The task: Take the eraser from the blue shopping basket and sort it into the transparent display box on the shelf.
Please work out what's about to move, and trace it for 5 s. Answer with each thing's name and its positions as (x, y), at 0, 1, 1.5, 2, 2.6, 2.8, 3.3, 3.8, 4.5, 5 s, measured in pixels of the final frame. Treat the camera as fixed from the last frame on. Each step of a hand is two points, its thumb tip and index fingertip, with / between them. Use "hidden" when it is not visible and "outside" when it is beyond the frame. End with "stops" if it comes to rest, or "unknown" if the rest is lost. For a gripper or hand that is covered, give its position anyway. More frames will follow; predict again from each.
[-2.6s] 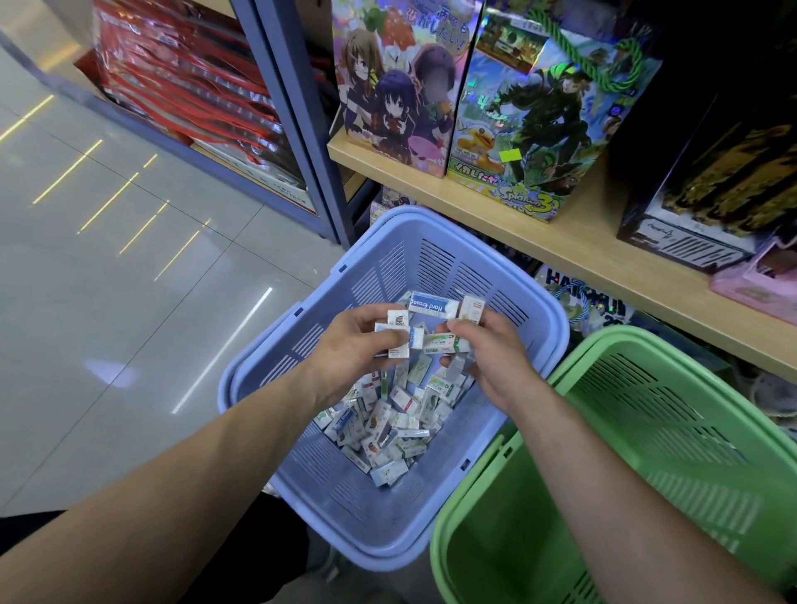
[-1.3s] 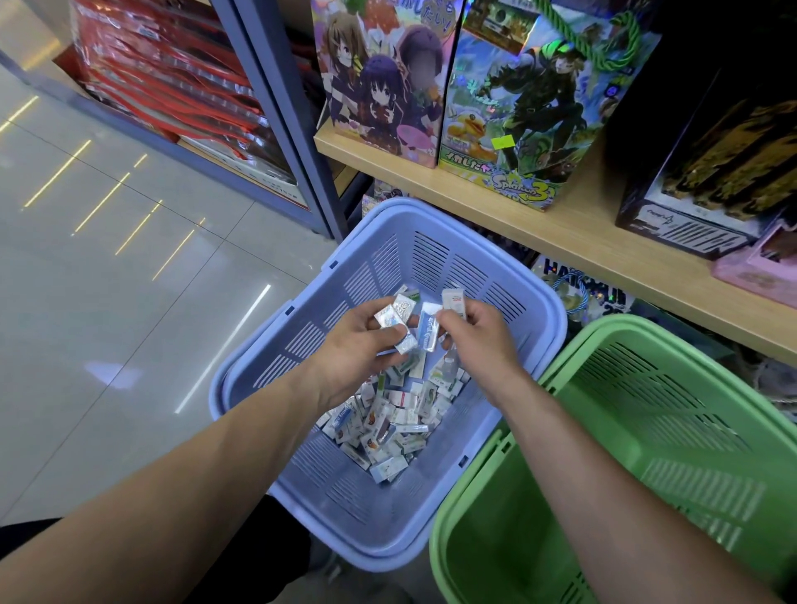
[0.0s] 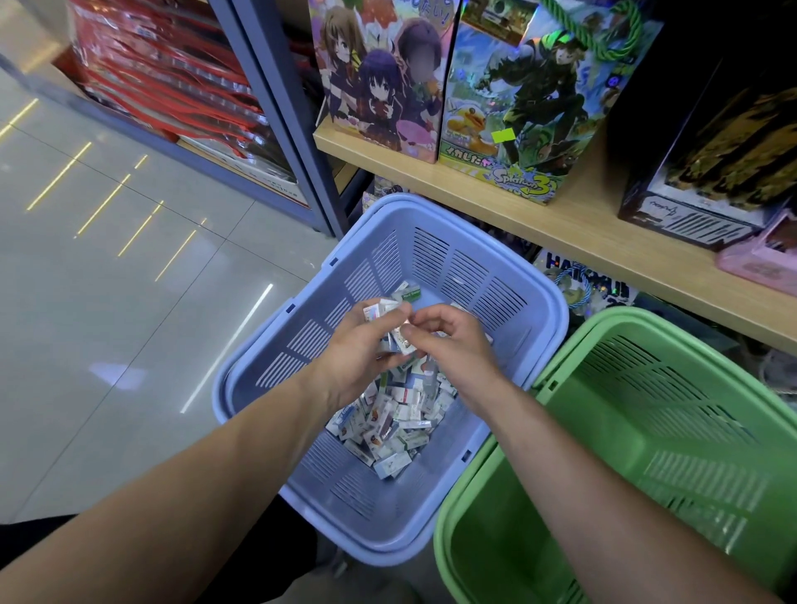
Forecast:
handful of small wrapped erasers: (391, 324) (395, 348) (385, 335) (385, 333) (414, 272) (495, 205) hidden hidden hidden hidden
white eraser in pale blue sleeve: hidden (437, 336) (429, 326) (424, 327) (495, 253) (666, 216) hidden hidden hidden hidden
left hand: (410, 308)/(402, 307) (423, 353)/(413, 341) (410, 324)/(399, 314) (412, 318)/(404, 316) (450, 263)/(437, 253) (557, 192)/(517, 181) unknown
right hand: (403, 327)/(406, 322) (423, 312)/(420, 313) (415, 331)/(413, 316) (406, 339)/(408, 318) (506, 266)/(496, 239) (671, 224)/(701, 180) unknown

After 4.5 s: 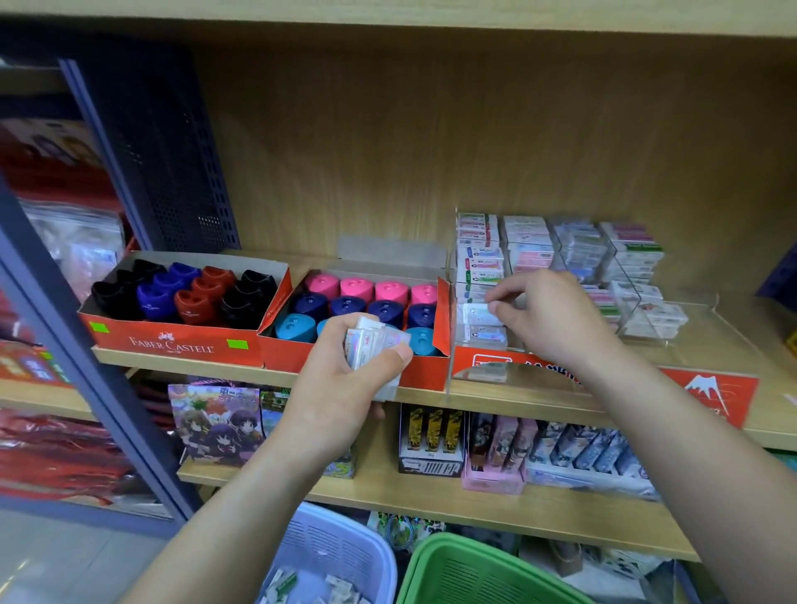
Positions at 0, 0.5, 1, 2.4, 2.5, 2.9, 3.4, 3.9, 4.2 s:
handful of small wrapped erasers: (375, 349) (369, 349) (374, 353) (367, 356) (362, 354) (360, 351) (393, 361) (501, 311) (545, 265)
white eraser with green picture: hidden hidden hidden (396, 378) (396, 379) (410, 368) (530, 363) (666, 297) (652, 276)
left hand: (405, 342)/(385, 323) (398, 340)/(383, 326) (411, 348)/(395, 329) (412, 369)/(394, 335) (399, 355)/(392, 334) (393, 340)/(389, 335) (423, 367)/(415, 343) (520, 323)/(519, 296) (565, 280)/(560, 252)
right hand: (494, 300)/(485, 298) (495, 301)/(479, 298) (412, 339)/(394, 328) (413, 349)/(404, 341) (414, 358)/(411, 351) (429, 359)/(425, 349) (544, 366)/(545, 350) (680, 291)/(685, 284) (665, 264)/(661, 263)

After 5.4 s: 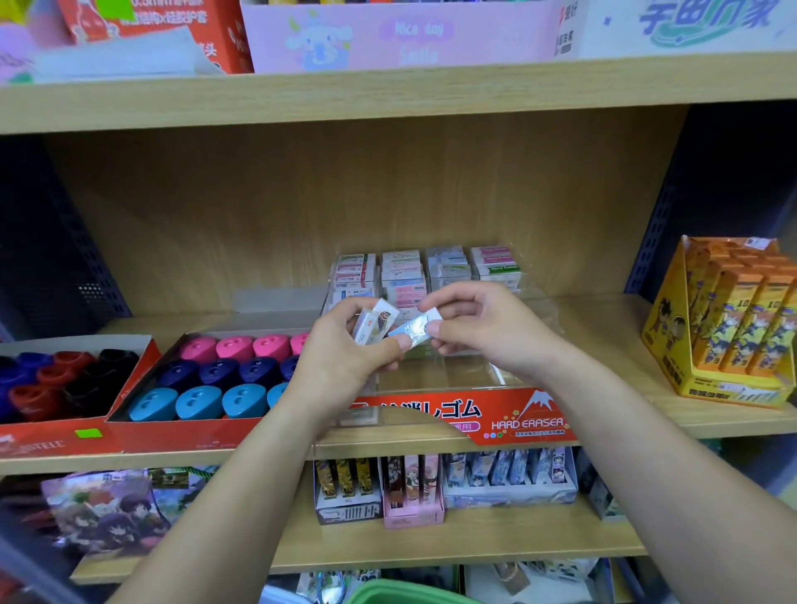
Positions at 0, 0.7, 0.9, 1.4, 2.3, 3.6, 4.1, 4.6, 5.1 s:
handful of small wrapped erasers: (375, 323) (322, 311) (279, 334) (310, 326) (343, 323) hidden hidden hidden hidden
blue and white eraser: (416, 329) (463, 325) (411, 339) (428, 273) (453, 307) hidden (454, 310) stops
white eraser with brown picture: hidden hidden hidden hidden hidden (362, 326) (498, 297) (509, 283) (504, 294)
white eraser with blue stripe: hidden hidden hidden hidden hidden (310, 332) (354, 342) (384, 324) (390, 331)
left hand: (409, 338)/(390, 308) (341, 324)/(337, 304) (299, 343)/(286, 318) (329, 333)/(320, 312) (363, 328)/(355, 305) (353, 343)/(347, 320) (396, 345)/(380, 318) (398, 341)/(396, 284) (406, 345)/(392, 301)
right hand: (428, 327)/(420, 311) (456, 315)/(460, 304) (404, 323)/(404, 320) (447, 278)/(438, 263) (458, 297)/(451, 299) (381, 323)/(373, 318) (499, 287)/(492, 264) (504, 285)/(508, 268) (504, 284)/(519, 282)

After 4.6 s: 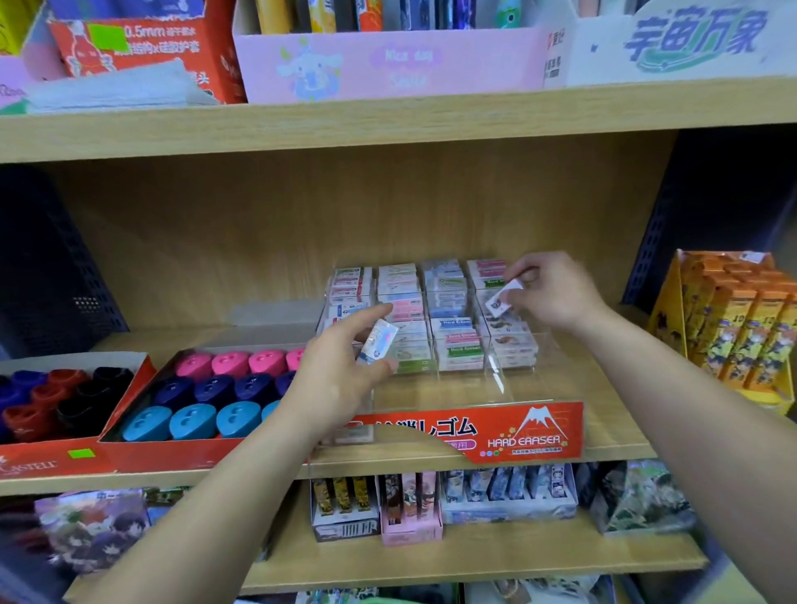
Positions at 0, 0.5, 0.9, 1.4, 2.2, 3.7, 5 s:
white eraser with blue stripe: (379, 341) (385, 348) (382, 333) (397, 348) (441, 307) hidden hidden
left hand: (393, 358)/(391, 300) (401, 362)/(387, 317) (397, 352)/(391, 314) (376, 366)/(370, 335) (388, 385)/(367, 343) outside outside
right hand: (500, 299)/(503, 282) (500, 297)/(515, 295) (435, 303)/(427, 300) (413, 347)/(412, 329) (451, 293)/(446, 288) outside outside

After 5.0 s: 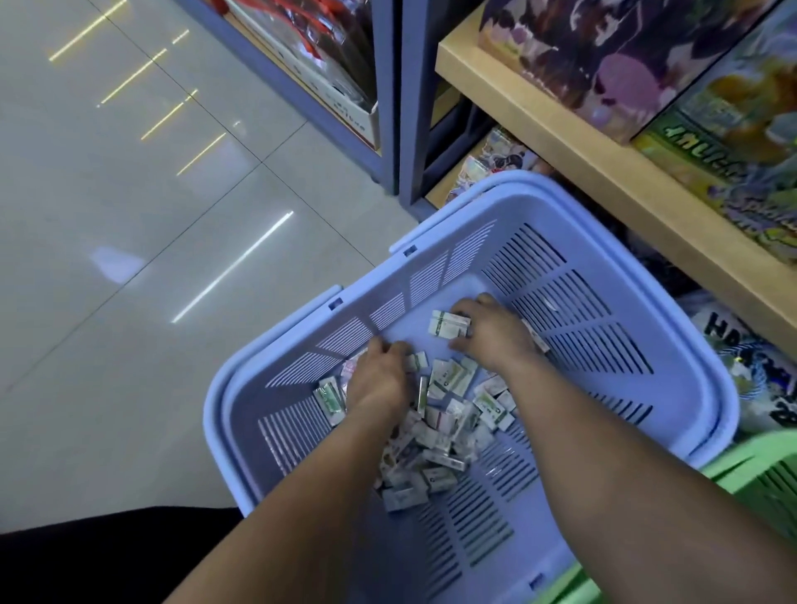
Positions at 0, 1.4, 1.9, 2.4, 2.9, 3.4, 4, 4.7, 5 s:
handful of green and white erasers: hidden hidden hidden (460, 373) (459, 340) (487, 391) (513, 411) (491, 384) (488, 377)
white eraser with blue band: hidden hidden hidden hidden (523, 377) (588, 474) (608, 495) (598, 468) (600, 457)
left hand: (409, 372)/(411, 347) (471, 390)/(452, 372) (464, 410)/(468, 379) (473, 389)/(469, 374) (483, 355)/(481, 323) (520, 420)/(517, 374) (535, 426)/(533, 400) (536, 396)/(516, 376) (532, 393)/(522, 366)
right hand: (453, 341)/(453, 310) (487, 371)/(499, 322) (485, 397)/(490, 358) (487, 362)/(483, 347) (490, 343)/(487, 320) (549, 397)/(535, 376) (547, 419)/(547, 398) (541, 418)/(536, 397) (544, 408)/(550, 369)

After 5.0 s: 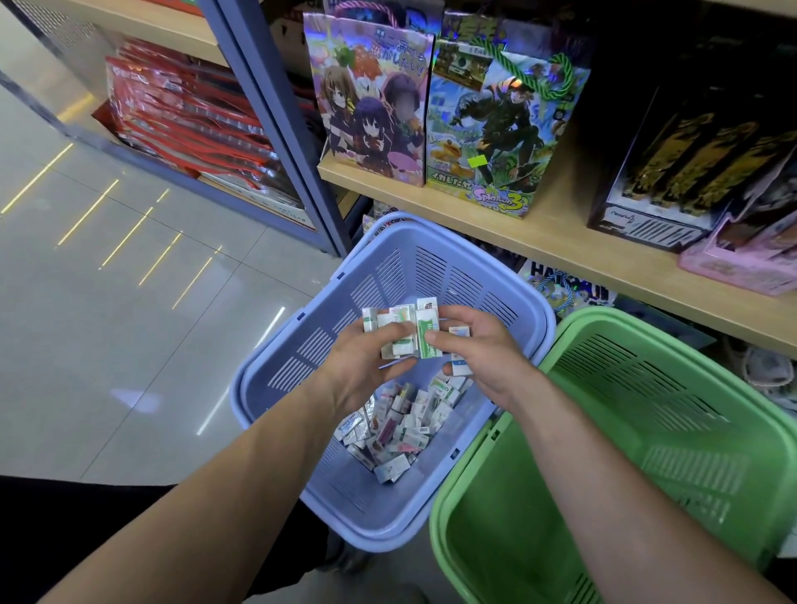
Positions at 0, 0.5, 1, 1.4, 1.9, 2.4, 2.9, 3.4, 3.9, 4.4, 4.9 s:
handful of green and white erasers: (391, 329) (396, 331) (380, 331) (414, 295) (670, 93) outside outside hidden hidden hidden hidden
white eraser with blue band: (461, 350) (449, 338) (442, 332) (495, 288) outside outside outside hidden hidden hidden hidden
left hand: (414, 327)/(413, 319) (413, 312)/(423, 322) (410, 324)/(405, 323) (452, 292)/(440, 287) outside/(674, 49) unknown
right hand: (423, 333)/(423, 313) (408, 339)/(415, 320) (433, 336)/(430, 309) (487, 277)/(481, 262) outside unknown

